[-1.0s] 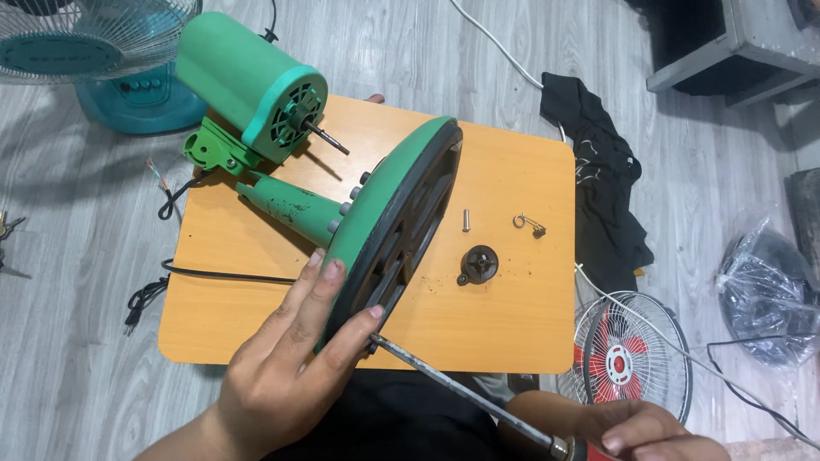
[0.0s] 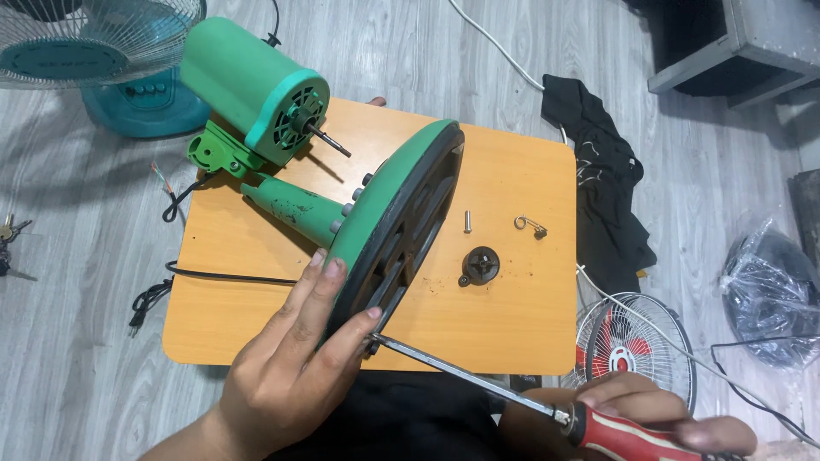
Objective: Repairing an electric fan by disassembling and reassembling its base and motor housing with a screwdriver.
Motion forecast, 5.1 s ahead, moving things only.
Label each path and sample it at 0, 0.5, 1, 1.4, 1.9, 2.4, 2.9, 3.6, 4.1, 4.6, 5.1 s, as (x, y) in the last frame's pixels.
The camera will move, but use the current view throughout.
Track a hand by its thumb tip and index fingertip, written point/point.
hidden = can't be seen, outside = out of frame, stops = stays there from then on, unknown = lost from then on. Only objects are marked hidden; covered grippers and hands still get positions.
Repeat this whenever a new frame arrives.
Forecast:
red and white handled screwdriver: (557, 415) (545, 424) (545, 429) (541, 423) (541, 421) (541, 424) (535, 432) (538, 415) (535, 411) (534, 416) (541, 421)
left hand: (361, 330)/(369, 306) (365, 334)/(351, 315) (356, 330)/(351, 305) (357, 334)/(354, 302) (357, 334)/(354, 305) (358, 335)/(355, 306) (358, 331)/(357, 296) (355, 333)/(356, 299) stops
right hand: outside/(690, 426) outside/(667, 431) (611, 457)/(648, 425) outside/(655, 420) (636, 458)/(654, 405) (666, 448)/(639, 407) outside/(603, 418) (588, 449)/(657, 422) (622, 436)/(633, 399) (638, 438)/(627, 406) (639, 434)/(603, 427)

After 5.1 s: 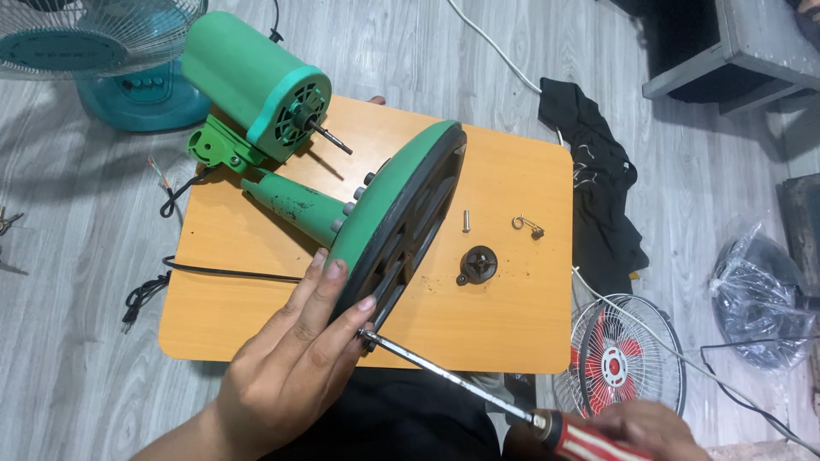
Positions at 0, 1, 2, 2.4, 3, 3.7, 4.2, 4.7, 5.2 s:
red and white handled screwdriver: (536, 420) (529, 423) (508, 441) (519, 433) (522, 421) (546, 405) (545, 416) (552, 426) (533, 382)
left hand: (358, 336)/(362, 301) (360, 337)/(362, 302) (359, 336)/(357, 301) (359, 343)/(363, 302) (362, 327)/(369, 260) (378, 332)/(374, 314) (384, 322)/(384, 302) (372, 335)/(375, 308) (380, 328)/(374, 306)
right hand: (632, 433)/(597, 426) (615, 453)/(623, 448) outside outside/(603, 448) outside/(610, 446) outside/(642, 411) (618, 450)/(612, 454) outside/(668, 439) (623, 420)/(640, 378)

